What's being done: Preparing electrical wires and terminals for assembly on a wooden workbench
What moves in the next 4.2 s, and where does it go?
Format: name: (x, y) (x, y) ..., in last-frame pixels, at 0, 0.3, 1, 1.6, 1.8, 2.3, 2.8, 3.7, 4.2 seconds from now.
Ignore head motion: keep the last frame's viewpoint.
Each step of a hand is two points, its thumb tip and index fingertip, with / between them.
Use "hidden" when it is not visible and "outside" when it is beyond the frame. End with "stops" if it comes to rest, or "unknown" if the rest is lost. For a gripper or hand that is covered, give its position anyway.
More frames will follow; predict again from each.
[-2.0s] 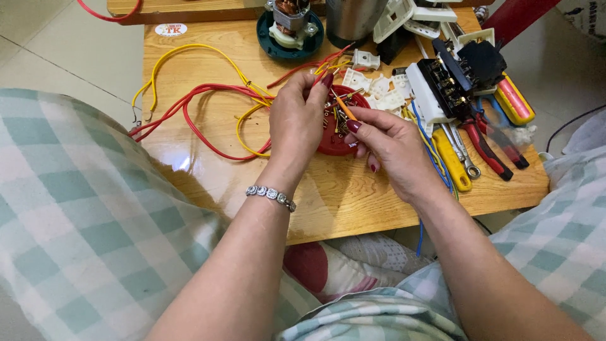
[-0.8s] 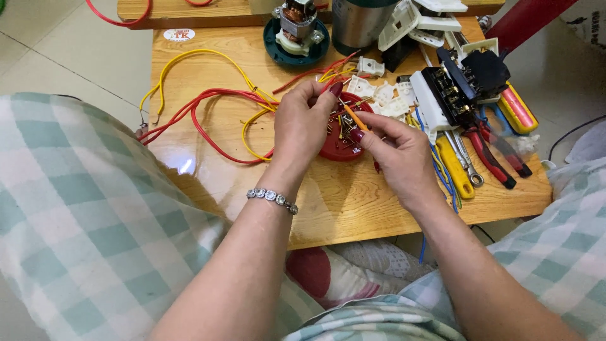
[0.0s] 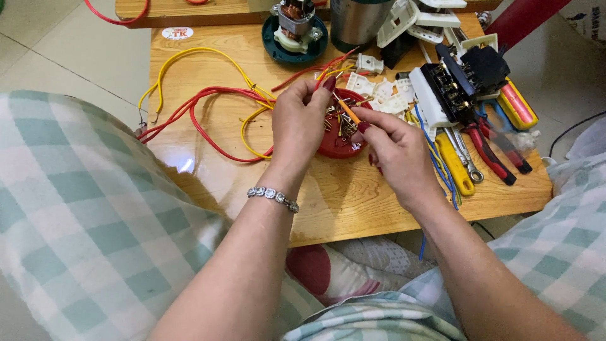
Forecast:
right hand: (365, 133)/(355, 114) (360, 129)/(359, 115) (361, 131)/(354, 118) (371, 125)/(358, 120) (363, 130)/(361, 106) (365, 128)/(360, 115) (374, 120)/(361, 118) (368, 131)/(360, 115) (365, 137)/(361, 115)

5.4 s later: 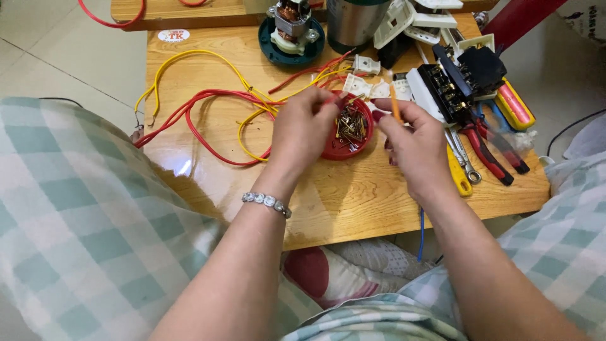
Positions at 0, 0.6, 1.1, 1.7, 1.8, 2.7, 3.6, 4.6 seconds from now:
orange screwdriver: (397, 114) (397, 118) (408, 120) (409, 123) (409, 124) (408, 124) (408, 123) (405, 118)
left hand: (335, 111)/(340, 105) (351, 133)/(357, 128) (362, 144)/(357, 125) (350, 123)/(358, 116) (351, 122)/(358, 114) (349, 121)/(356, 115) (350, 119)/(356, 114) (353, 122)/(362, 116)
right hand: (382, 122)/(377, 105) (375, 118)/(375, 123) (387, 108)/(387, 116) (394, 106)/(392, 116) (393, 105)/(392, 115) (389, 107)/(389, 118) (390, 108)/(388, 118) (383, 111)/(380, 115)

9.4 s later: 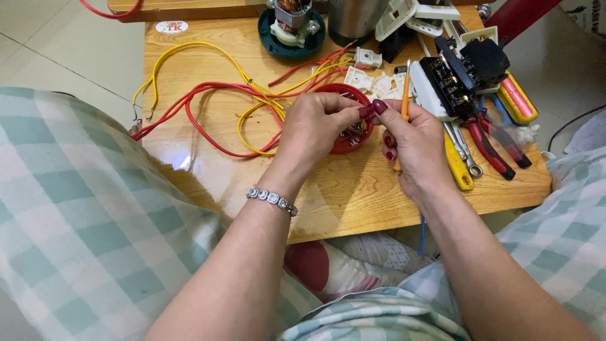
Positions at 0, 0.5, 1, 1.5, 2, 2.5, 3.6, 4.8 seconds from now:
orange screwdriver: (404, 113) (378, 107) (356, 113) (354, 113) (356, 114) (358, 116) (358, 115) (364, 127)
left hand: (363, 114)/(361, 110) (328, 93)/(330, 87) (315, 82)/(315, 80) (317, 86)/(317, 83) (317, 84)/(317, 82) (318, 87)/(319, 84) (322, 86)/(322, 83) (323, 93)/(324, 89)
right hand: (378, 102)/(379, 107) (371, 118)/(367, 103) (358, 131)/(355, 104) (359, 129)/(355, 105) (361, 129)/(358, 108) (362, 135)/(361, 114) (358, 126)/(362, 115) (366, 115)/(356, 124)

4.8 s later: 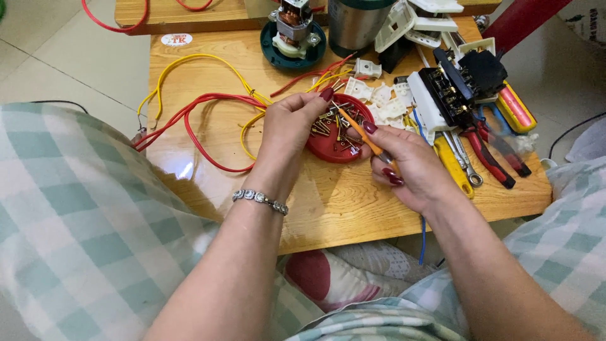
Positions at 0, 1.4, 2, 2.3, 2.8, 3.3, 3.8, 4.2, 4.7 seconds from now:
brass plug pin: (338, 89) (340, 88) (340, 88) (346, 92) (342, 96) (340, 94) (342, 97) (346, 96) (354, 106)
right hand: (367, 125)/(357, 134) (367, 137)/(362, 119) (363, 127)/(353, 126) (371, 130)/(354, 134) (367, 138)/(360, 125) (363, 124)/(352, 130) (362, 134)/(347, 126) (366, 133)/(351, 130) (362, 126)/(354, 128)

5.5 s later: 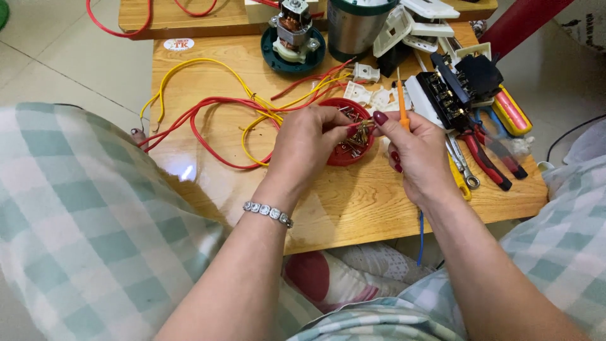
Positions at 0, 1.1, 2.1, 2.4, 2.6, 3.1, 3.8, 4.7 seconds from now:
orange screwdriver: (403, 114) (378, 148) (378, 148) (378, 148) (378, 148) (378, 148) (378, 148) hidden
brass plug pin: (367, 124) (343, 66) (357, 121) (361, 122) (362, 127) hidden hidden hidden
left hand: (346, 135)/(353, 127) (317, 109)/(314, 102) (327, 121)/(326, 115) (325, 119)/(325, 116) (328, 119)/(327, 119) (337, 121)/(331, 122) (322, 119)/(327, 115) (343, 127)/(345, 123)
right hand: (378, 115)/(378, 120) (394, 134)/(392, 119) (389, 115)/(387, 107) (382, 110)/(382, 103) (378, 113)/(380, 106) (382, 114)/(386, 112) (384, 120)/(388, 118) (349, 119)/(352, 117)

